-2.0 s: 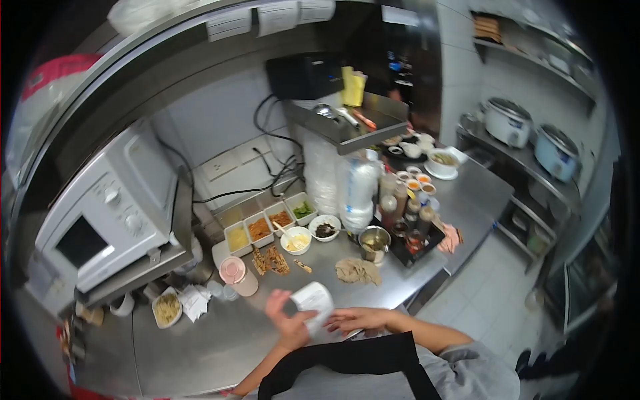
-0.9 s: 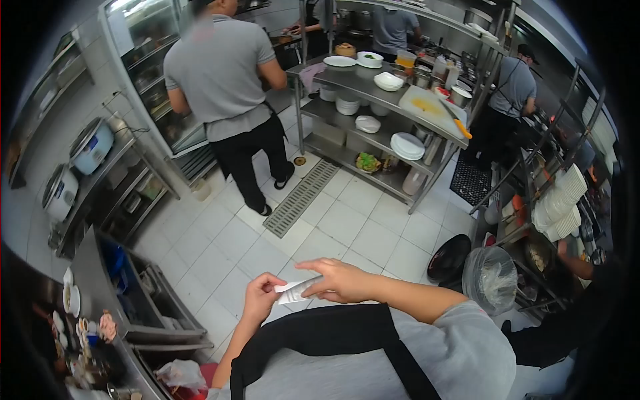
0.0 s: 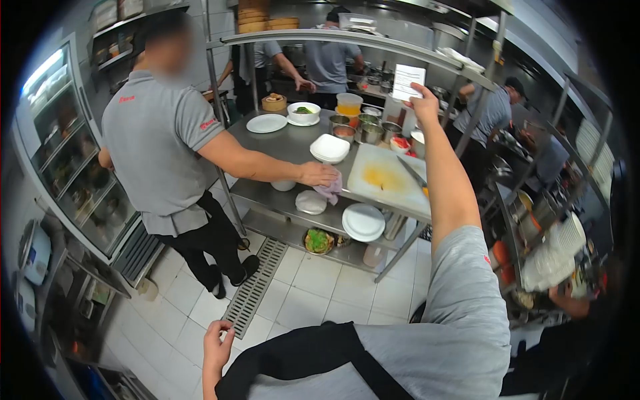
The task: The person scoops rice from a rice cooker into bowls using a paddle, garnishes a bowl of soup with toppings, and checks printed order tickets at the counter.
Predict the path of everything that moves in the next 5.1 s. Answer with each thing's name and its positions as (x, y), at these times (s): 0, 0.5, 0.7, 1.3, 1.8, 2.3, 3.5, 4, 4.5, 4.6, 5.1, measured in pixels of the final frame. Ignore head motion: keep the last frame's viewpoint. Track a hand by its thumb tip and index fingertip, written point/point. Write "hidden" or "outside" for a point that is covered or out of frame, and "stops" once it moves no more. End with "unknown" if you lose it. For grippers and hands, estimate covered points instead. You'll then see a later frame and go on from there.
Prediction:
left hand: (233, 332)/(230, 329) (279, 386)/(277, 391) (280, 386)/(276, 392) outside outside unknown
right hand: (410, 99)/(411, 83) (401, 77)/(406, 69) (351, 159)/(351, 157) outside outside unknown

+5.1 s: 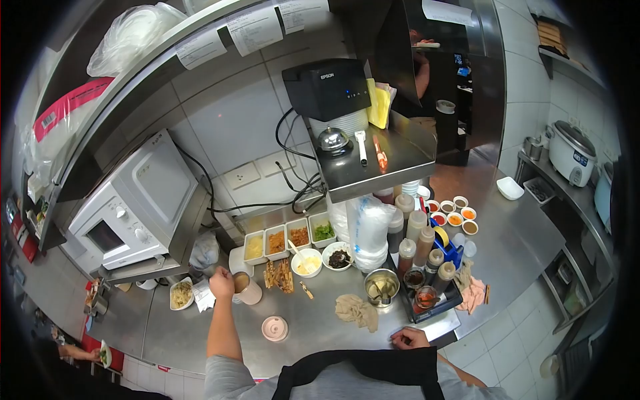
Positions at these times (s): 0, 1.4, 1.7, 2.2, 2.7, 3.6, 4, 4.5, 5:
pink steel tumbler: (247, 289) (245, 287) (245, 287) (245, 287) (248, 286) (292, 320) (323, 365) (311, 382) (302, 386)
left hand: (229, 275)/(227, 274) (255, 292)/(239, 271) (255, 289)/(239, 271) (253, 290)/(228, 274) (252, 286)/(236, 275) (289, 350)/(278, 290) outside/(297, 327) (290, 399)/(281, 341) (293, 379)/(274, 352)

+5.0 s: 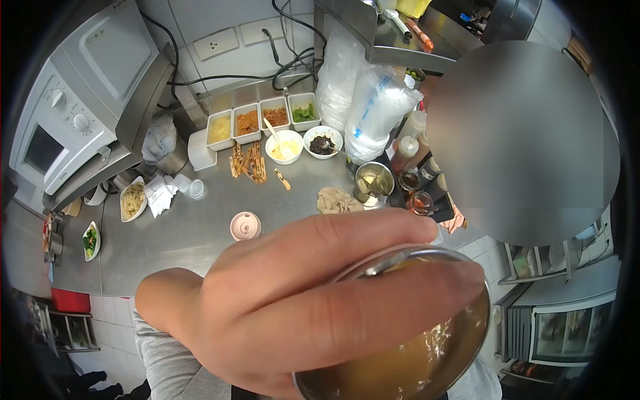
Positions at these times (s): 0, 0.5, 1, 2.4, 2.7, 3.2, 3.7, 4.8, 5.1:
pink steel tumbler: (392, 328) (395, 325) (393, 319) (208, 166) stops
round pink tumbler lid: (245, 226) (245, 226) (245, 226) (245, 226) (245, 226) (219, 181) (201, 157) stops
metal spoon: (386, 264) (395, 303) (397, 326) hidden hidden hidden hidden hidden hidden
left hand: (431, 328)/(418, 286) (443, 342)/(441, 314) (509, 337)/(451, 306) (220, 168)/(183, 155) (231, 193)/(198, 163) (233, 192)/(214, 169) (215, 161)/(190, 160) (271, 270)/(252, 253) (271, 270)/(252, 253)

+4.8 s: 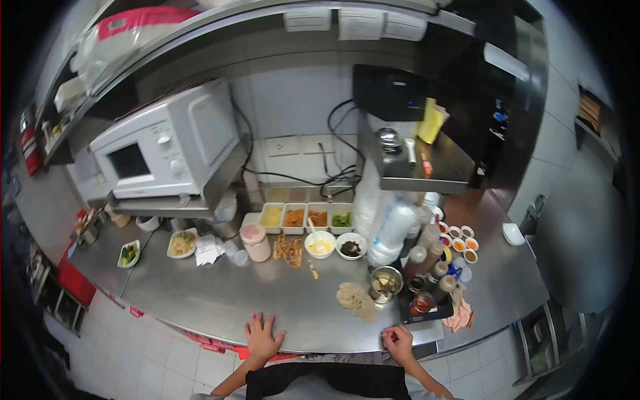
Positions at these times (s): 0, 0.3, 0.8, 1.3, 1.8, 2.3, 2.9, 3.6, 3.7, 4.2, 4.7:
white dish of broccoli: (129, 254) (129, 254) (129, 254) (129, 254) (130, 255) (138, 263) (179, 294) (216, 286) stops
left hand: (284, 334)/(273, 316) (285, 334)/(273, 317) (193, 295)/(183, 293) (138, 268)/(138, 276) (134, 254)/(138, 259) (130, 272)/(134, 271) (169, 311)/(172, 308) (265, 334)/(261, 320) stops
right hand: (386, 334)/(387, 334) (385, 336)/(386, 335) (381, 335)/(382, 333) (375, 330)/(377, 328) (355, 333)/(364, 327) (353, 334)/(363, 327) (333, 336)/(333, 334) (352, 338)/(352, 336) stops

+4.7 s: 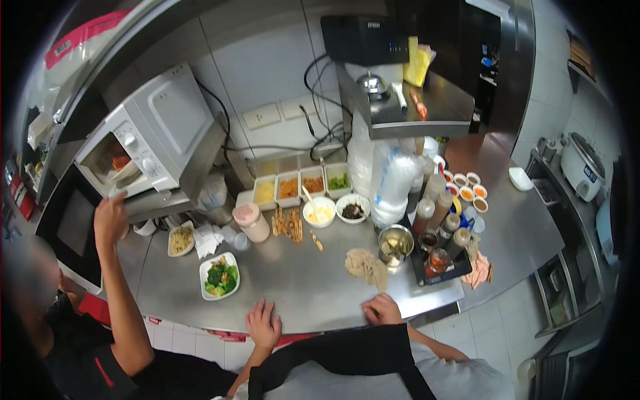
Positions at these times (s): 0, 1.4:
right hand: (368, 310)/(367, 307) (308, 269)/(304, 252)

